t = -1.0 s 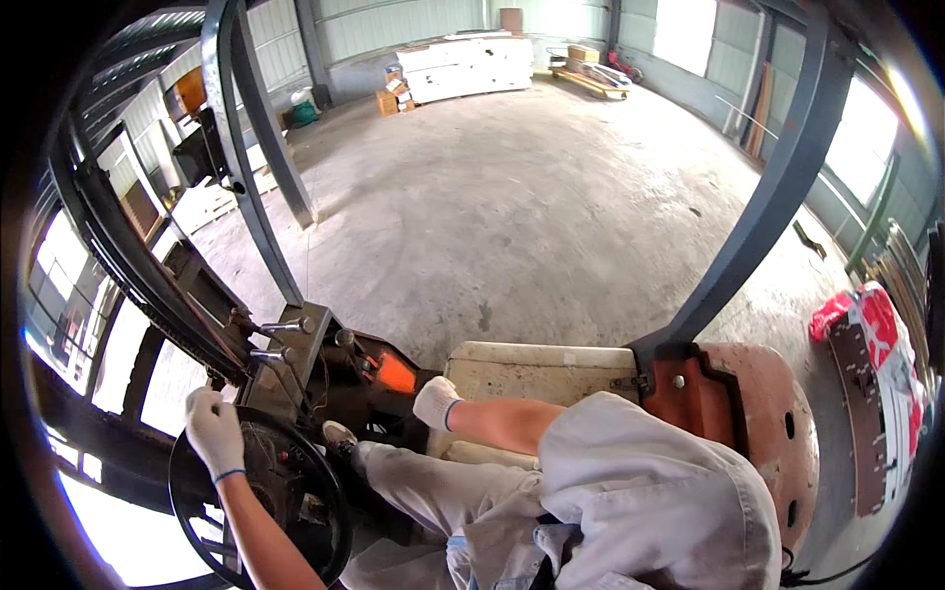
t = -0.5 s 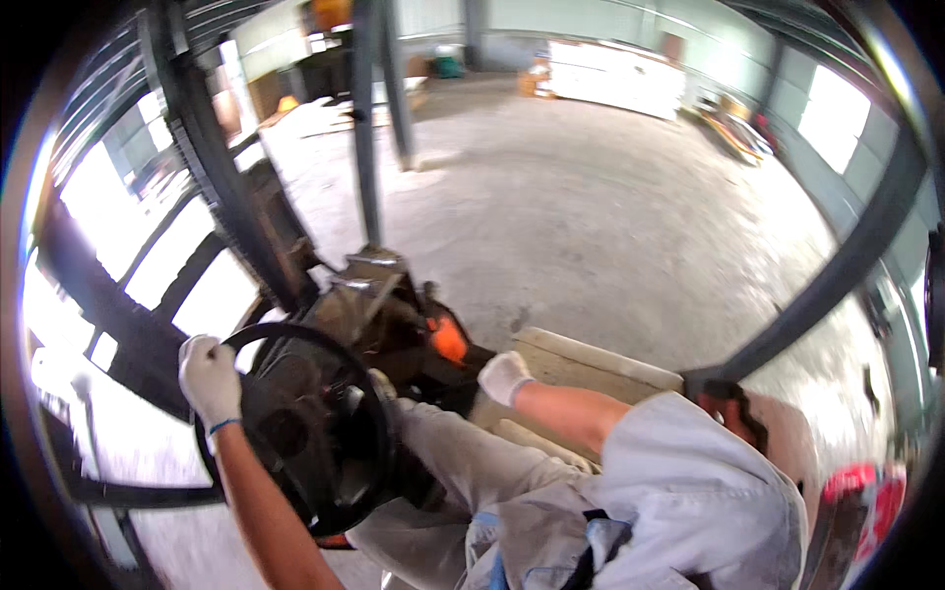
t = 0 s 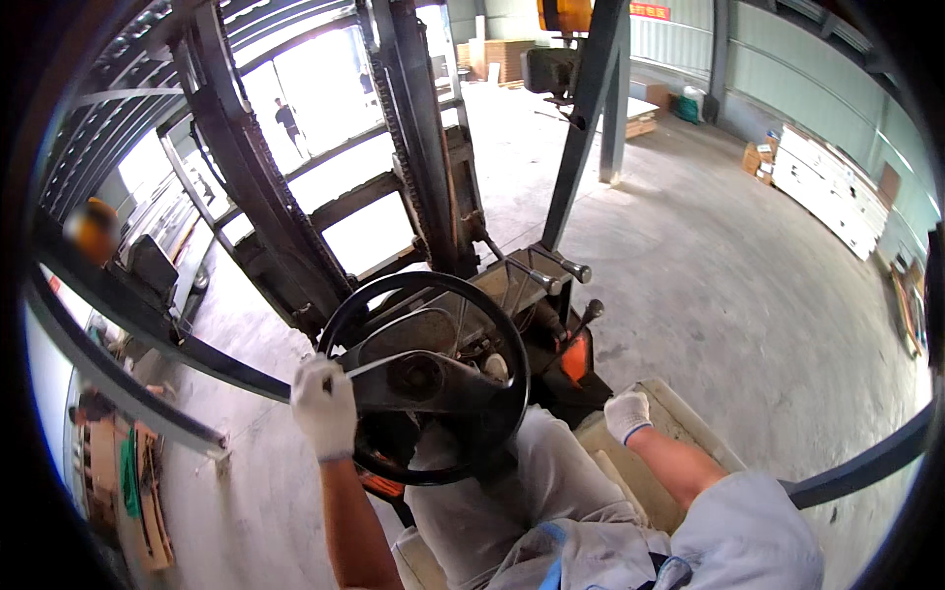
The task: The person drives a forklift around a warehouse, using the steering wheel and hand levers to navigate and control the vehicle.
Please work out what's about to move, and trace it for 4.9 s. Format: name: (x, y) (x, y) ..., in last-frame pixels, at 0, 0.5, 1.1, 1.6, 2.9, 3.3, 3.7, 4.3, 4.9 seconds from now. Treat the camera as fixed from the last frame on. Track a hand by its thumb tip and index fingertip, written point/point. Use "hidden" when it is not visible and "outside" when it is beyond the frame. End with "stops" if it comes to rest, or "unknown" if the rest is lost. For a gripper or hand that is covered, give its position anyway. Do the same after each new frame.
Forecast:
black steering wheel: (421, 379) (480, 353) (682, 298) (621, 275) (642, 105) (637, 88) (638, 88) (652, 89) (669, 102)
black-knobbed lift lever: (543, 280) (543, 280) hidden hidden (578, 65) (586, 57) (597, 58) (608, 60) (672, 63)
left hand: (336, 379)/(335, 374) (593, 308)/(589, 298) (720, 367)/(717, 375) (721, 233)/(712, 234) (764, 173)/(754, 150) (764, 172)/(750, 141) (768, 179)/(751, 143) (775, 187)/(756, 137) (744, 394)/(713, 387)
right hand: (614, 412)/(617, 413) (653, 385)/(655, 387) (715, 331)/(717, 326) (659, 215)/(656, 185) (572, 72)/(564, 58) (578, 71)/(566, 48) (584, 75)/(575, 54) (589, 72)/(579, 56) (709, 214)/(706, 214)

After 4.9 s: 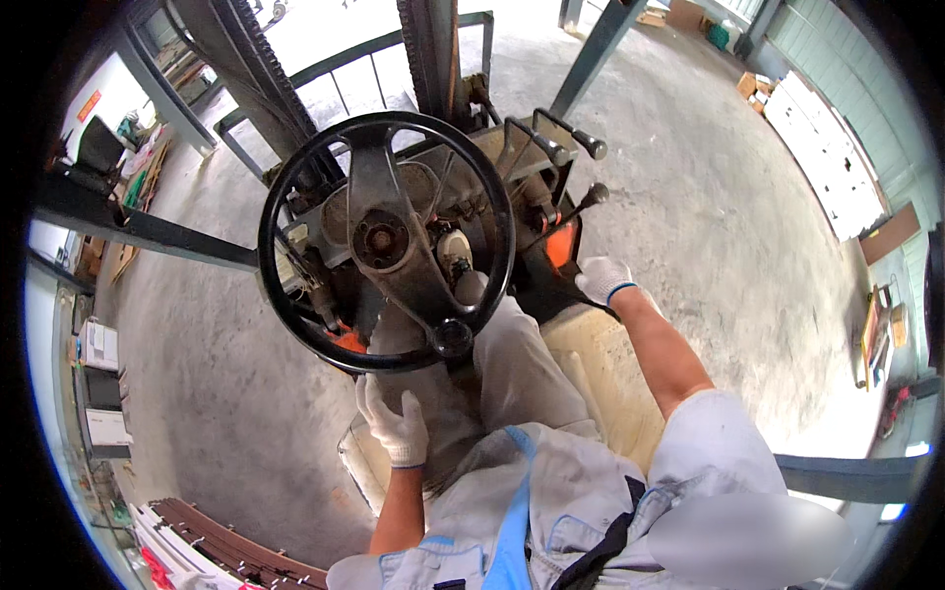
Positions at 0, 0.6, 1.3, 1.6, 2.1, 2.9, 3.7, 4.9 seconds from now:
black steering wheel: (384, 240) (384, 240) (384, 240) (384, 240) (384, 240) (384, 240) (384, 240) (404, 220)
left hand: (405, 396)/(370, 375) (392, 383)/(363, 370) (301, 351)/(306, 349) (306, 322)/(312, 321) (301, 332)/(310, 325) (275, 313)/(295, 313) (335, 378)/(330, 371) (417, 534)/(422, 543)
right hand: (581, 278)/(589, 274) (589, 272)/(594, 270) (450, 257)/(448, 246) (456, 249)/(453, 248) (483, 330)/(478, 310) (488, 337)/(493, 326) (470, 406)/(466, 400) (321, 298)/(337, 269)

